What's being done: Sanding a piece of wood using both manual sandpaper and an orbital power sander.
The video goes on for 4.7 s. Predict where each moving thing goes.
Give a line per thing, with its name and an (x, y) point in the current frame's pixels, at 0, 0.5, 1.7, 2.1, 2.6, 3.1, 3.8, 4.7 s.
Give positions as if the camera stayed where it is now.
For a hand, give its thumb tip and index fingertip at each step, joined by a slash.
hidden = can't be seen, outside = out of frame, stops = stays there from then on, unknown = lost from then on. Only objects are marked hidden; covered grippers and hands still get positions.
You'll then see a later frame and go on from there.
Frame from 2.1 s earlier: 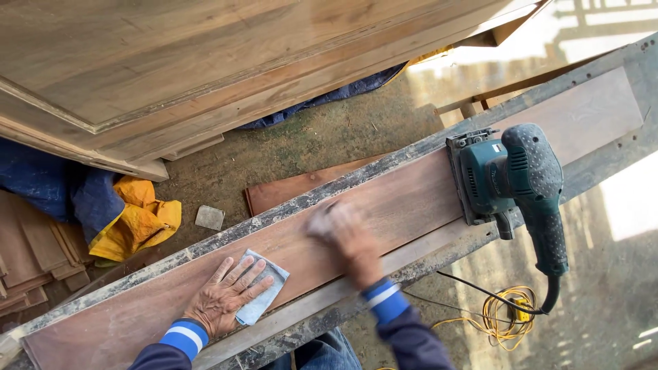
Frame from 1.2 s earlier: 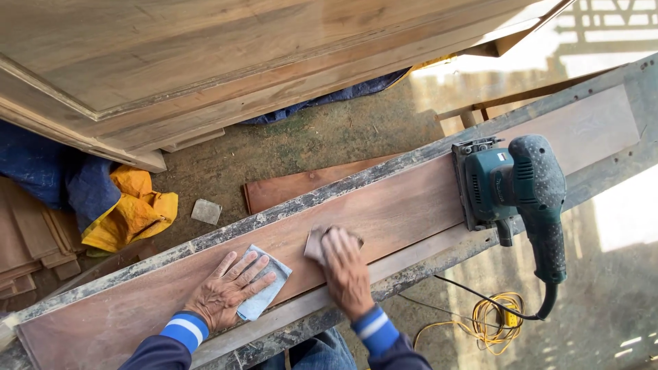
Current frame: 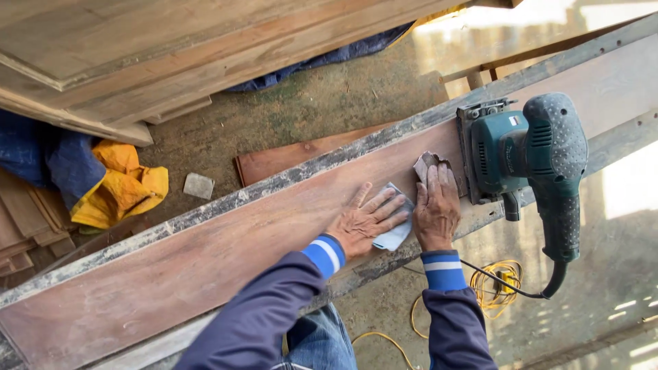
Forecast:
light blue folded sanding sheet: (393, 218) (359, 223) (86, 327) (79, 325) (92, 323) (103, 320) (124, 341) (113, 320)
brown folded sandpaper: (432, 169) (430, 167) (333, 200) (154, 248) (133, 279) (153, 249) outside (203, 224)
left hand: (381, 232)/(407, 214) (349, 238)/(372, 209) (88, 350)/(90, 318) (86, 360)/(84, 318) (99, 360)/(93, 317) (125, 342)/(89, 310) (119, 350)/(113, 311) (125, 344)/(101, 311)
right hand: (421, 184)/(432, 167) (420, 183)/(432, 165) (325, 211)/(326, 192) (167, 260)/(152, 240) (147, 288)/(130, 269) (183, 256)/(145, 245) outside (223, 231)/(195, 224)

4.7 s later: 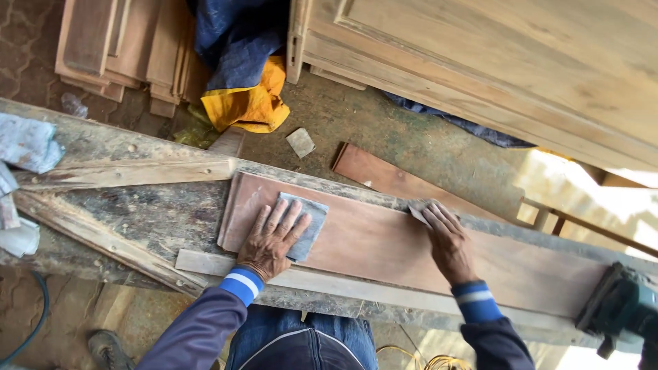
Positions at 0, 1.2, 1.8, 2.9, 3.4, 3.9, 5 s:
light blue folded sanding sheet: (302, 225) (366, 236) (375, 235) (303, 238) (297, 243) (301, 225) (272, 227)
brown folded sandpaper: (425, 213) (578, 251) (582, 255) (288, 161) (234, 145) (397, 195) (408, 235)
left hand: (291, 247)/(309, 216) (362, 257)/(379, 229) (369, 252)/(387, 228) (286, 242)/(316, 219) (290, 244)/(305, 224) (282, 241)/(308, 218) (264, 251)/(287, 217)
right hand: (432, 228)/(425, 211) (579, 263)/(578, 248) (583, 266)/(586, 254) (294, 181)/(289, 160) (244, 161)/(241, 145) (405, 215)/(399, 195) (413, 255)/(416, 233)

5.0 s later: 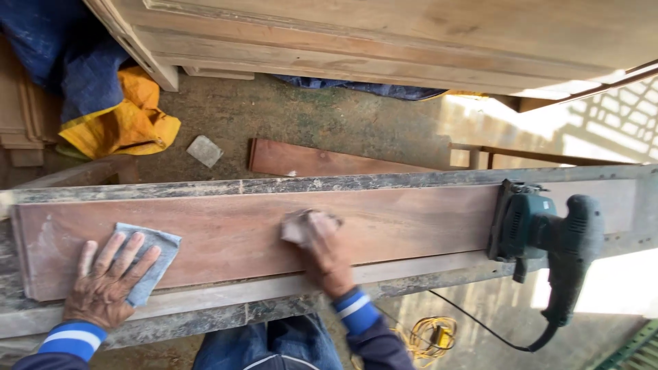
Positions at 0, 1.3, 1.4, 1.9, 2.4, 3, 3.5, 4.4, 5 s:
light blue folded sanding sheet: (147, 263) (153, 246) (151, 247) (142, 240) (109, 245) (245, 247) (249, 249) stops
brown folded sandpaper: (303, 227) (194, 311) (217, 314) (107, 322) (167, 309) (358, 289) (315, 260) (453, 202) (417, 247)
left hand: (150, 291)/(158, 248) (133, 269)/(159, 245) (134, 271)/(159, 244) (132, 271)/(156, 243) (80, 272)/(116, 243) (236, 275)/(255, 242) (242, 280)/(261, 241) stops
right hand: (316, 245)/(309, 223) (205, 329)/(190, 308) (222, 329)/(207, 311) (126, 344)/(97, 322) (186, 323)/(164, 304) (369, 308)/(365, 291) (321, 268)/(329, 251) (443, 208)/(443, 206) (403, 250)/(409, 245)

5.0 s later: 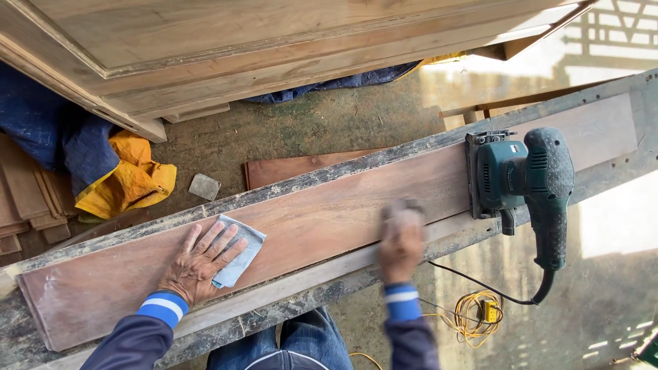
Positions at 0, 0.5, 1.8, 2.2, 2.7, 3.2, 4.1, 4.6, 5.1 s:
light blue folded sanding sheet: (237, 251) (252, 248) (182, 264) (190, 261) (353, 200) (333, 229) (420, 186) (371, 202) (310, 236)
brown folded sandpaper: (402, 214) (414, 195) (261, 220) (399, 216) (403, 209) (443, 206) (448, 201) (451, 201) (444, 200)
left hand: (240, 283)/(244, 241) (247, 272)/(261, 240) (176, 293)/(189, 256) (185, 290)/(196, 252) (339, 219)/(360, 191) (311, 237)/(341, 219) (395, 198)/(429, 181) (352, 214)/(380, 190) (297, 256)/(318, 228)
right hand: (389, 221)/(394, 214) (398, 202)/(410, 188) (263, 236)/(259, 216) (389, 223)/(396, 210) (391, 219)/(400, 204) (433, 215)/(441, 203) (441, 210)/(446, 200) (443, 210)/(447, 200) (433, 210)/(443, 197)

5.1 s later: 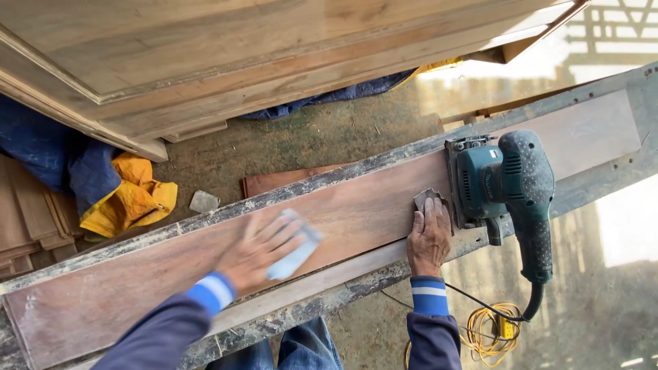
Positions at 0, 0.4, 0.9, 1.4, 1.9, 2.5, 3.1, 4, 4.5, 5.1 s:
light blue folded sanding sheet: (293, 245) (260, 257) (262, 255) (259, 254) (258, 250) (383, 221) (122, 283) (72, 295) (67, 296) (48, 298)
brown folded sandpaper: (430, 202) (391, 180) (420, 161) (378, 177) (319, 241) (427, 205) (294, 230) (147, 265) (135, 272) (138, 316)
left hand: (281, 265)/(300, 236) (260, 291)/(269, 250) (261, 286)/(269, 246) (260, 287)/(269, 244) (258, 284)/(271, 242) (371, 235)/(394, 216) (145, 298)/(125, 269) (103, 317)/(58, 287) (98, 316)/(54, 284) (81, 326)/(31, 295)
right hand: (419, 213)/(429, 199) (379, 191)/(388, 176) (407, 169)/(420, 156) (374, 184)/(384, 169) (319, 256)/(317, 235) (419, 215)/(428, 201) (286, 249)/(282, 230) (159, 281)/(129, 267) (142, 286)/(126, 267) (150, 337)/(123, 326)

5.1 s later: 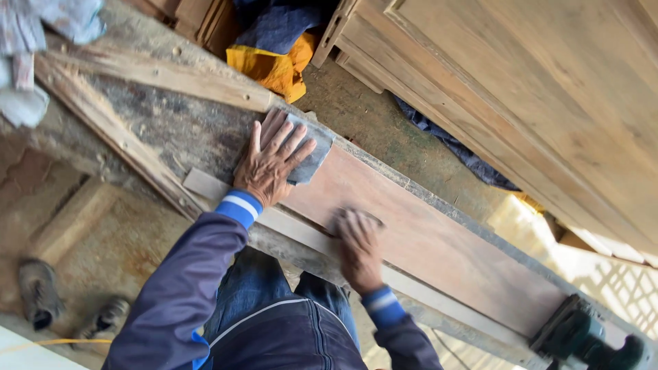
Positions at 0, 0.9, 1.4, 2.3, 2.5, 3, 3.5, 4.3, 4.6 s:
light blue folded sanding sheet: (306, 148) (285, 167) (287, 168) (293, 163) (289, 157) (470, 293) (450, 246) (316, 234) (315, 238)
brown folded sandpaper: (354, 223) (371, 256) (331, 225) (383, 274) (341, 239) (508, 275) (513, 275) (342, 202) (278, 158)
left hand: (293, 183)/(313, 140) (290, 188)/(284, 158) (290, 189)/(287, 160) (299, 185)/(292, 152) (297, 179)/(294, 149) (435, 275)/(455, 257) (432, 249)/(427, 219) (308, 261)/(321, 225) (309, 266)/(320, 230)
right hand: (343, 243)/(341, 220) (366, 276)/(365, 252) (322, 252)/(319, 224) (371, 296)/(373, 270) (332, 266)/(332, 238) (494, 282)/(507, 269) (499, 283)/(512, 269) (339, 221)/(337, 198) (275, 185)/(270, 158)

